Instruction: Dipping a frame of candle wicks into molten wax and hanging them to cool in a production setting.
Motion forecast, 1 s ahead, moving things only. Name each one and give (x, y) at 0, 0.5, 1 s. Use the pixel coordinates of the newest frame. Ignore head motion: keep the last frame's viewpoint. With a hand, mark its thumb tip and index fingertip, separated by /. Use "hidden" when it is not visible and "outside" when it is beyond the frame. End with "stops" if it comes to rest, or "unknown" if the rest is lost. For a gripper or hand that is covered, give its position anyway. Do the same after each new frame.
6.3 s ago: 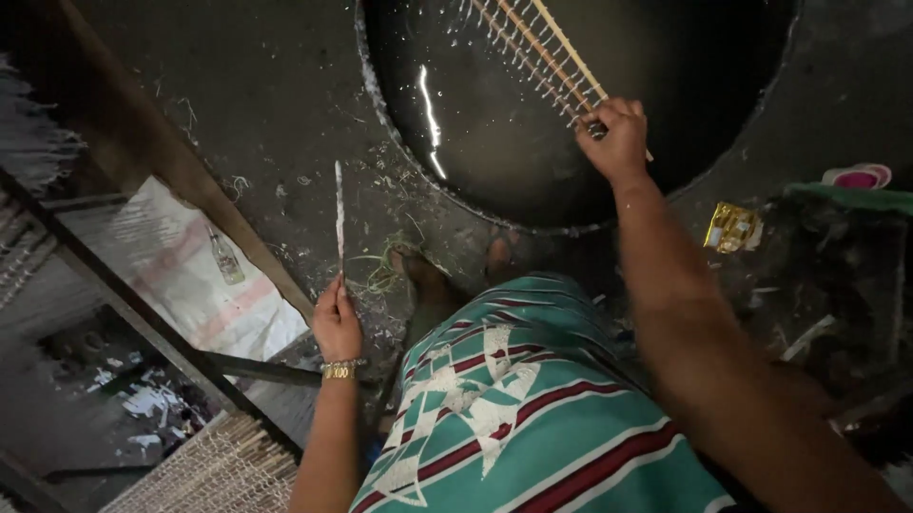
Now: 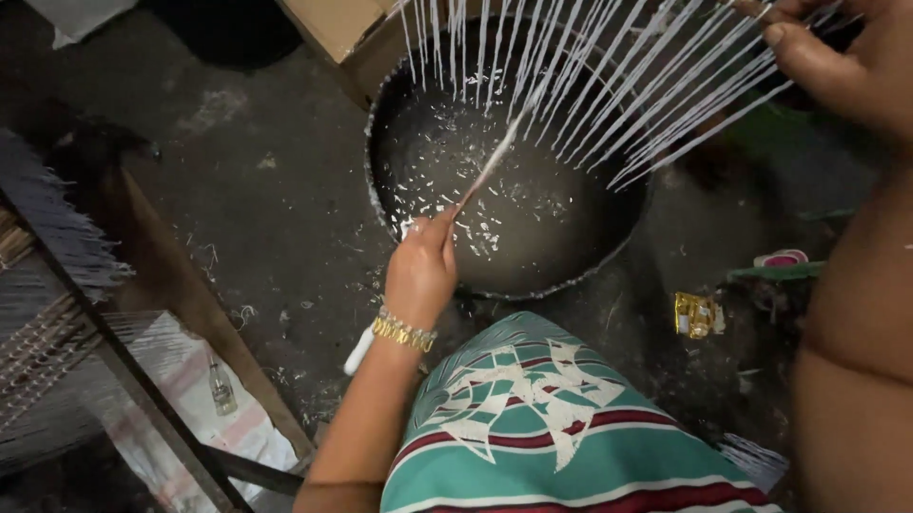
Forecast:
left hand: (444, 232)/(453, 210) (466, 225)/(471, 203) (432, 234)/(436, 215)

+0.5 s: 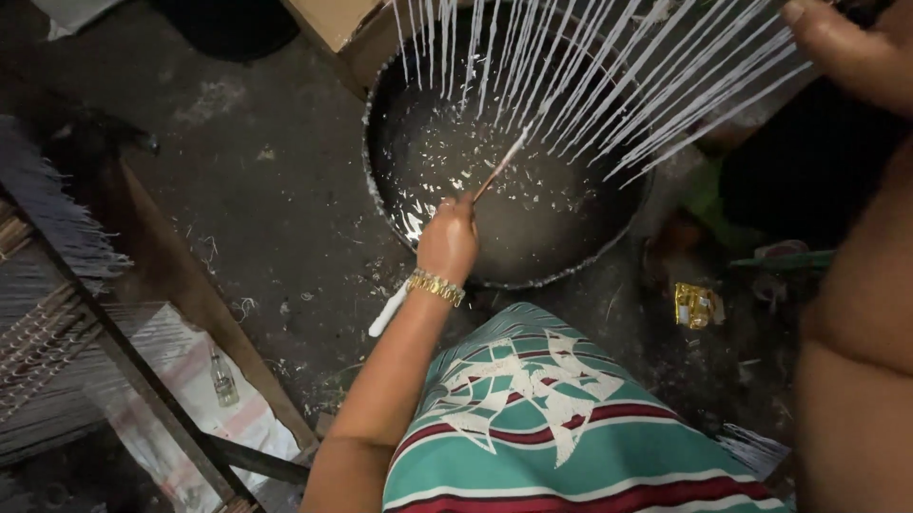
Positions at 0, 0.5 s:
wax-coated stick: (468, 204) (438, 204)
left hand: (466, 215)/(471, 192) (430, 223)/(435, 203)

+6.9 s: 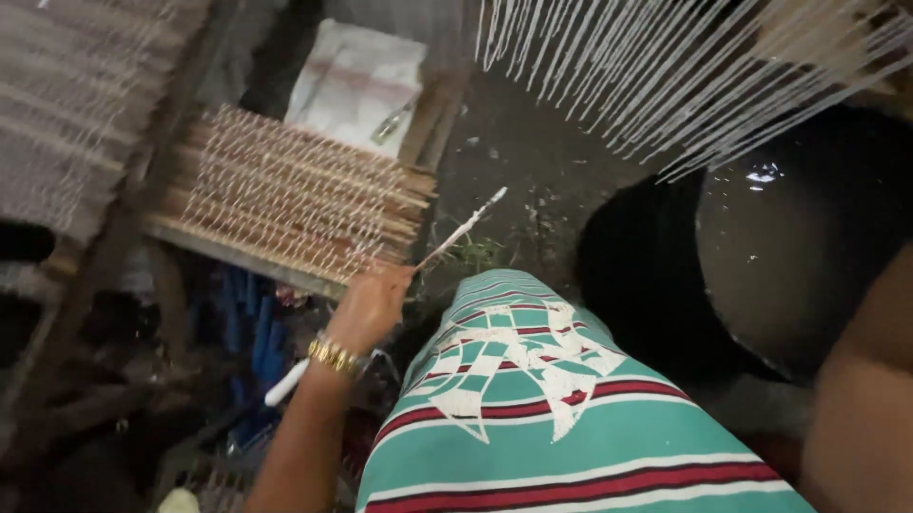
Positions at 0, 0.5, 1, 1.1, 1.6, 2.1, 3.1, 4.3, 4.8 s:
wax-coated stick: (411, 274) (331, 279) (318, 235) (324, 233) (353, 224) (364, 221) (370, 210) (312, 215) (278, 276)
bunch of wooden rods with wicks: hidden hidden hidden hidden hidden hidden hidden (320, 127) (346, 145)
left hand: (401, 284)/(409, 276) (327, 315)/(326, 299) (323, 268)/(321, 253) (331, 265)/(327, 251) (363, 248)/(355, 246) (372, 242)/(362, 233) (374, 231)/(367, 227) (328, 239)/(325, 227) (291, 307)/(291, 292)

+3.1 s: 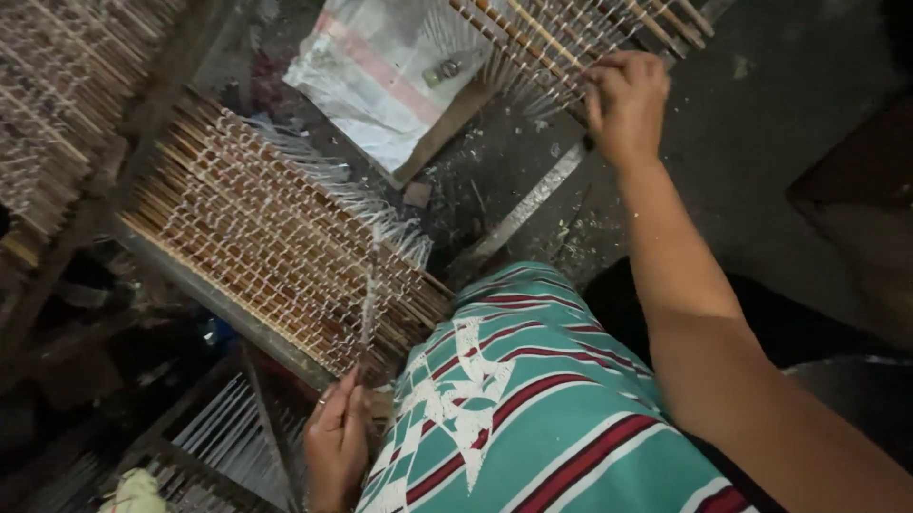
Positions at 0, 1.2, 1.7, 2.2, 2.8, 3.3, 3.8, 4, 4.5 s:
wax-coated stick: (364, 349) (292, 380) (238, 446) (247, 453) stops
bunch of wooden rods with wicks: hidden (333, 240) (361, 252) (354, 268) stops
left hand: (358, 394)/(355, 368) (300, 426)/(302, 399) (244, 492)/(249, 464) (260, 499)/(258, 469) stops
right hand: (593, 80)/(591, 74) (444, 291)/(430, 243) (463, 254)/(453, 231) (453, 238)/(408, 223) (427, 248)/(408, 238) (463, 231)/(417, 217) (441, 229)/(427, 216) (458, 230)/(432, 214) (447, 238)/(403, 227)

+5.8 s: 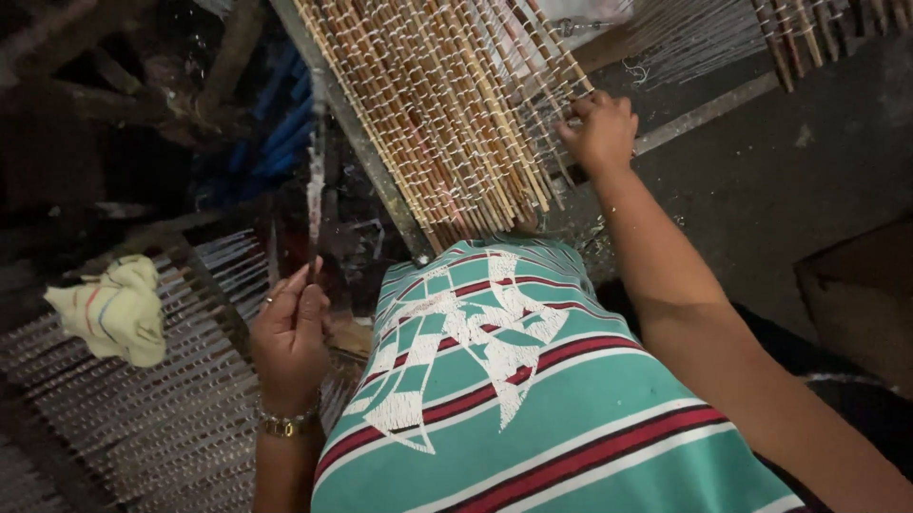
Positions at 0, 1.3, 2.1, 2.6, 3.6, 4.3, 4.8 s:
wax-coated stick: (314, 235) (863, 367) outside outside (785, 496) (829, 425) (781, 365)
bunch of wooden rods with wicks: (535, 74) outside outside outside outside outside (719, 511)
left hand: (312, 289)/(312, 260) (849, 381)/outside (774, 499)/outside outside (739, 471)/(801, 481) (780, 423)/(849, 437) (747, 364)/(799, 367)
right hand: (557, 123)/(570, 117) outside outside outside outside outside outside

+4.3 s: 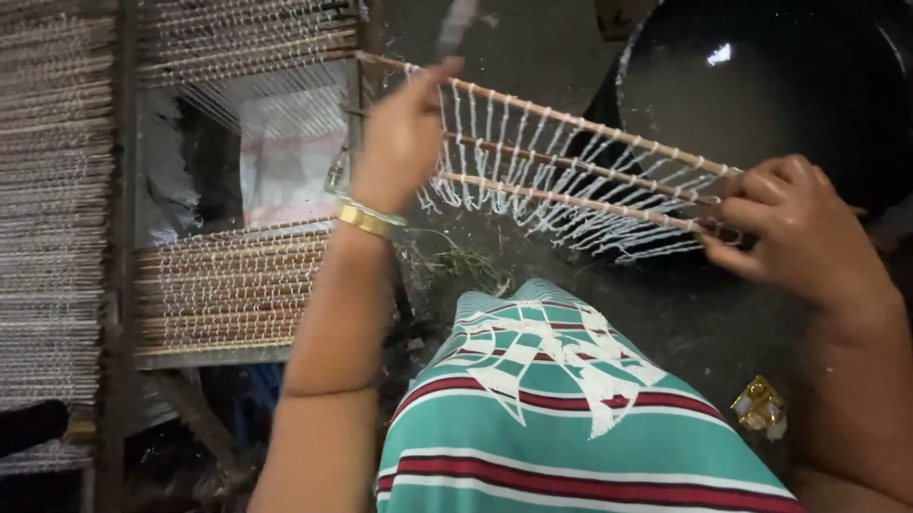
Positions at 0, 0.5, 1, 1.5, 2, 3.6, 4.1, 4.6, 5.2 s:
wax-coated stick: (435, 83) (426, 101) (458, 125) (473, 117) (459, 116) (621, 208) (554, 244) (482, 288) (458, 297)
bunch of wooden rods with wicks: (564, 168) (561, 175) (572, 170) (584, 155) (594, 137) (705, 88) (828, 79) outside (733, 134)
left hand: (426, 116)/(459, 69) (413, 125)/(440, 87) (433, 161)/(461, 119) (453, 157)/(482, 106) (436, 156)/(466, 100) (610, 225)/(644, 185) (562, 250)/(572, 245) (478, 299)/(481, 285) (454, 307)/(454, 302)
right hand: (708, 235)/(712, 222) (727, 246)/(735, 234) (730, 246)/(740, 235) (744, 237)/(753, 229) (758, 230)/(783, 225) (845, 162)/(863, 151) outside outside (722, 223)/(728, 218)

